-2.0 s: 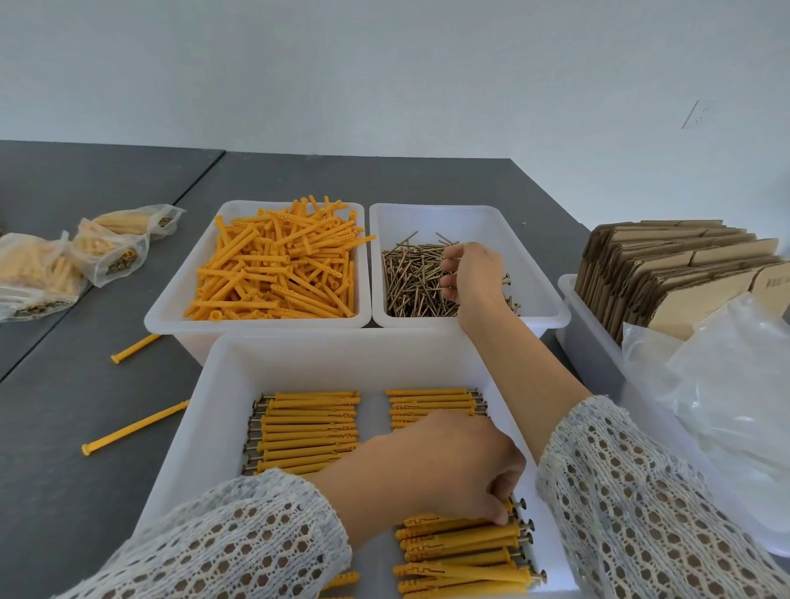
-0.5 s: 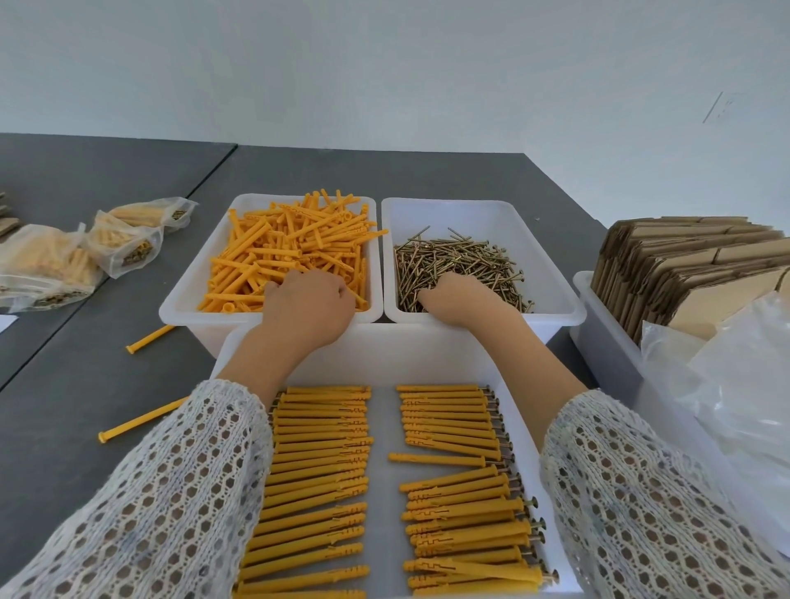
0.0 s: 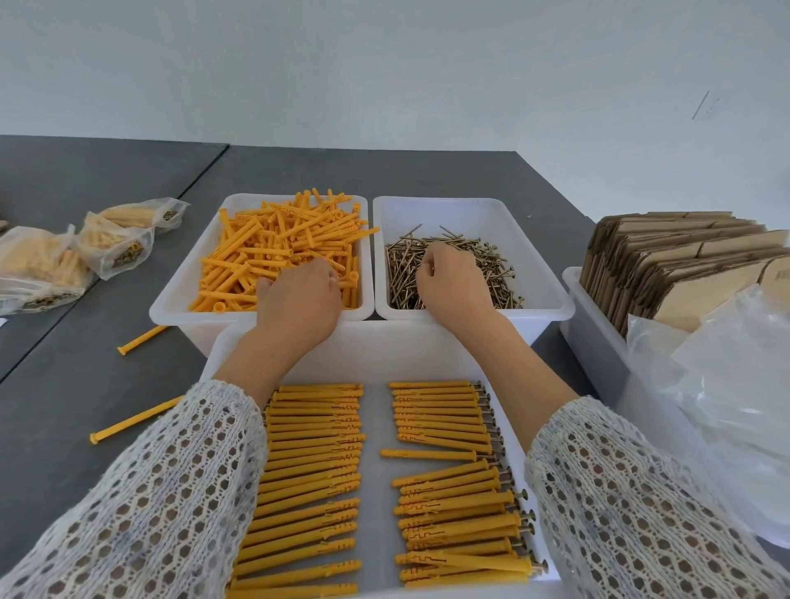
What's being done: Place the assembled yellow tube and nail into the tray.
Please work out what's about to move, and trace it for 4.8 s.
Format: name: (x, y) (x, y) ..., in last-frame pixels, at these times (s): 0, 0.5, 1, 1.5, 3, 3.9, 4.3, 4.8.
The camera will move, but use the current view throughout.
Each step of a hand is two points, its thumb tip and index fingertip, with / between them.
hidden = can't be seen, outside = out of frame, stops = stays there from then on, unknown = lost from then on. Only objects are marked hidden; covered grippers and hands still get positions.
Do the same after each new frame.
yellow plastic tube: hidden (353, 275) (356, 276) (358, 277) (367, 260) (435, 357) (452, 476) (458, 517)
long metal nail: hidden (440, 241) (428, 279) hidden (398, 237) (471, 311) (508, 455) (522, 505)
left hand: (323, 272)/(331, 277) (336, 263)/(342, 271) (338, 264)/(343, 273) (343, 264)/(348, 273) (364, 253)/(366, 259) (451, 330)/(454, 343) (489, 472)/(475, 457) (496, 507)/(489, 485)
right hand: (432, 263)/(430, 274) (446, 253)/(435, 243) (446, 279)/(425, 272) (444, 256)/(425, 256) (388, 270)/(358, 230) (462, 252)/(454, 249) (458, 255)/(448, 251) (454, 256)/(442, 254)

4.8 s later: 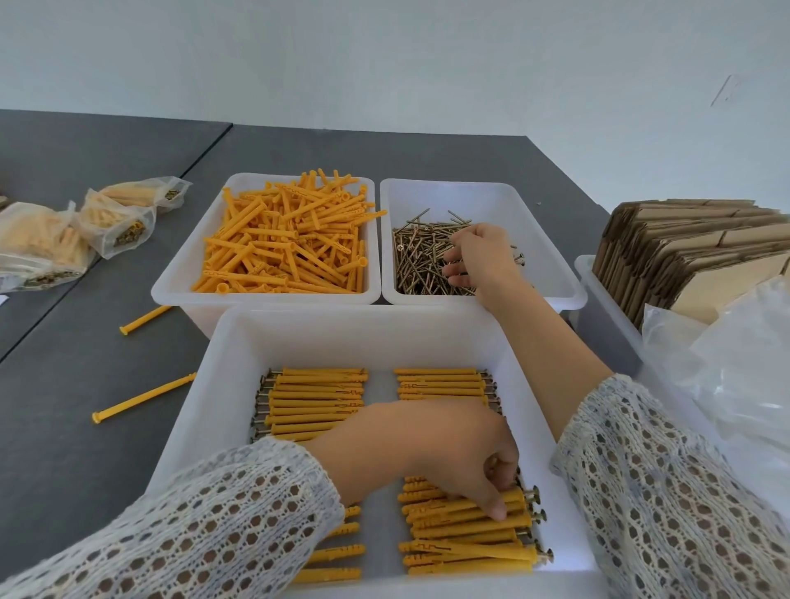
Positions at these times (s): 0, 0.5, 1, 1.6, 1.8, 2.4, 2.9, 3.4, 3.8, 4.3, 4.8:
yellow plastic tube: hidden hidden hidden hidden hidden hidden (391, 264) (391, 263) (388, 259) (414, 238) (402, 278)
long metal nail: hidden hidden hidden hidden hidden hidden (450, 231) (440, 227) (425, 232) (432, 212) (431, 228)
left hand: (502, 496)/(494, 473) (504, 496)/(495, 472) (497, 372)/(484, 383) (351, 261)/(334, 242) (352, 267)/(347, 264) (339, 269)/(358, 273) (388, 260)/(388, 263) (391, 261)/(389, 265) (386, 256)/(384, 263) (412, 236)/(407, 248) (419, 246)/(414, 261)
right hand: (463, 241)/(451, 239) (463, 243)/(448, 242) (458, 247)/(446, 254) (421, 277)/(424, 270) (422, 274)/(425, 286) (419, 257)/(439, 281) (443, 236)/(439, 232) (459, 201)/(432, 229) (436, 213)/(411, 239) (446, 181)/(410, 213) (489, 185)/(438, 214)

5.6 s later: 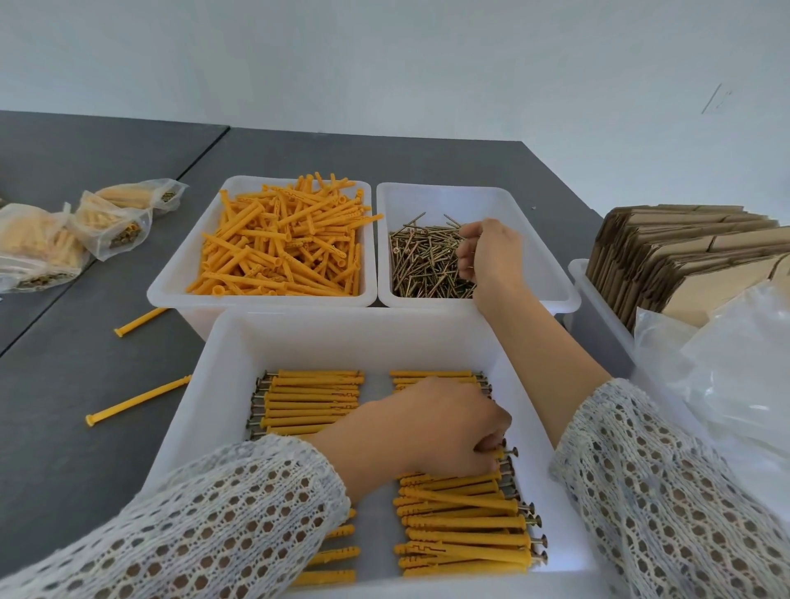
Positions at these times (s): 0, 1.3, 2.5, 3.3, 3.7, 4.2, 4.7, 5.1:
yellow plastic tube: hidden hidden hidden hidden hidden (357, 246) (365, 219) (385, 229)
long metal nail: hidden hidden hidden (451, 247) (459, 239) (471, 220) (480, 229) (449, 205)
left hand: (495, 452)/(476, 441) (347, 274)/(331, 262) (331, 267)/(329, 282) (340, 265)/(336, 295) (339, 258)/(342, 280) (351, 244)/(348, 245) (365, 226)/(375, 221) (376, 232)/(387, 245)
right hand: (482, 239)/(460, 235) (420, 279)/(436, 283) (450, 261)/(442, 257) (459, 259)/(453, 239) (459, 251)/(460, 228) (463, 230)/(474, 208) (479, 222)/(479, 225) (464, 229)/(470, 209)

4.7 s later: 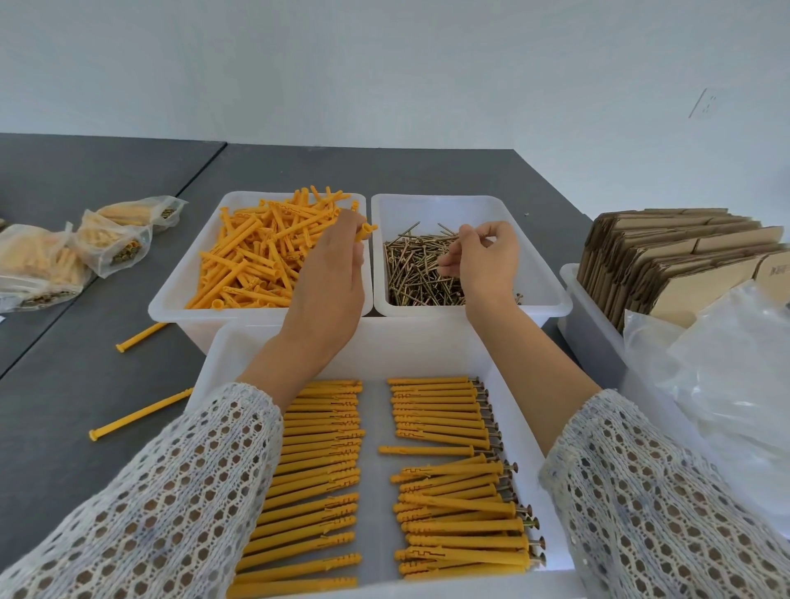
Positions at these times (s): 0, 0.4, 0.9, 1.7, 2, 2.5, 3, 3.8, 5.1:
yellow plastic tube: (359, 231) (379, 240) (366, 242) (377, 252) (387, 260) (383, 257) (381, 254) (362, 229) (489, 362)
long metal nail: (472, 237) (441, 215) (460, 230) (419, 225) (433, 227) (424, 224) (421, 222) (385, 188) (504, 348)
left hand: (359, 238)/(369, 233) (370, 244)/(381, 256) (358, 242)/(364, 263) (365, 256)/(372, 271) (377, 257)/(382, 269) (376, 257)/(381, 272) (378, 254)/(393, 253) (356, 239)/(369, 254) (494, 364)/(473, 368)
right hand: (470, 231)/(471, 233) (456, 237)/(462, 218) (445, 223)/(435, 233) (397, 237)/(396, 249) (411, 229)/(410, 240) (396, 240)/(398, 248) (393, 239)/(369, 241) (385, 231)/(382, 238) (471, 252)/(448, 246)

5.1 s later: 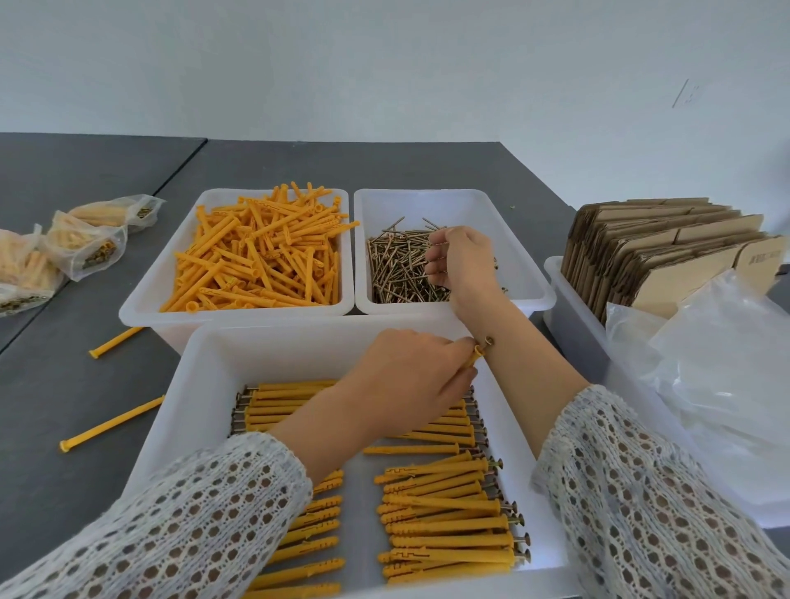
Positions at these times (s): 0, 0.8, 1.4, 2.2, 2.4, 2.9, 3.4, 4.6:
yellow plastic tube: (470, 359) (449, 393) (455, 398) (458, 398) (458, 398) (424, 409) stops
long metal nail: (485, 345) (477, 373) (471, 392) stops
left hand: (477, 361)/(456, 365) (453, 390)/(435, 380) (457, 394)/(436, 388) (456, 390)/(438, 389) (456, 388)/(439, 388) (446, 345)/(431, 364) (356, 258)/(368, 273) (347, 259)/(350, 244)
right hand: (454, 247)/(430, 242) (448, 242)/(424, 242) (443, 245)/(421, 247) (411, 261)/(405, 270) (390, 279)/(393, 288) (387, 286)/(392, 282) (410, 280)/(410, 285) (418, 229)/(412, 251)

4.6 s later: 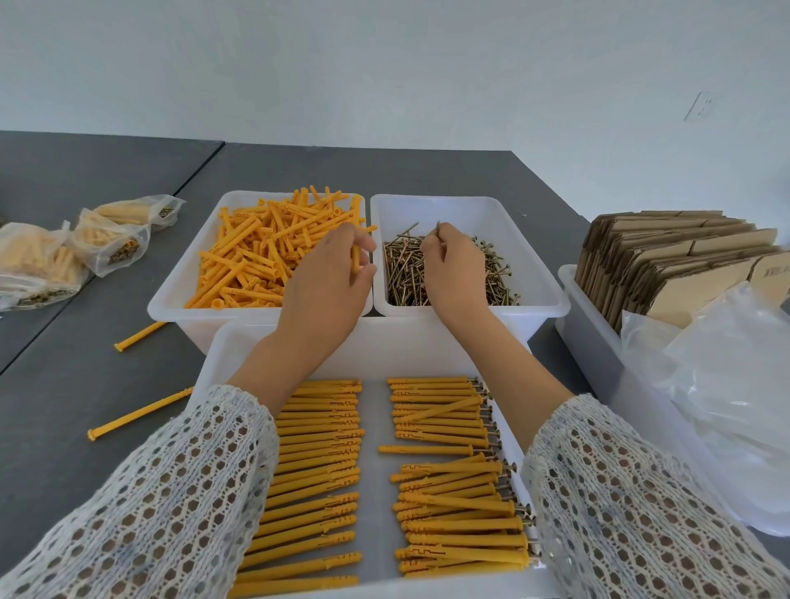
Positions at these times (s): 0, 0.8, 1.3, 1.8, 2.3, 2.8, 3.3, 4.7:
yellow plastic tube: (355, 253) (418, 264) (419, 263) (421, 265) (424, 266) (422, 264) (418, 264) (384, 256)
long metal nail: (438, 233) (472, 238) (479, 246) (470, 247) (465, 251) (464, 250) (467, 237) (421, 237)
left hand: (367, 261)/(371, 247) (384, 283)/(404, 293) (387, 277)/(405, 291) (394, 279)/(407, 296) (397, 282)/(409, 299) (395, 280)/(406, 297) (390, 279)/(403, 296) (383, 257)/(381, 254)
right hand: (436, 234)/(430, 255) (482, 235)/(464, 237) (490, 250)/(475, 243) (468, 250)/(460, 243) (464, 257)/(460, 247) (461, 255)/(455, 246) (481, 230)/(459, 236) (422, 226)/(404, 240)

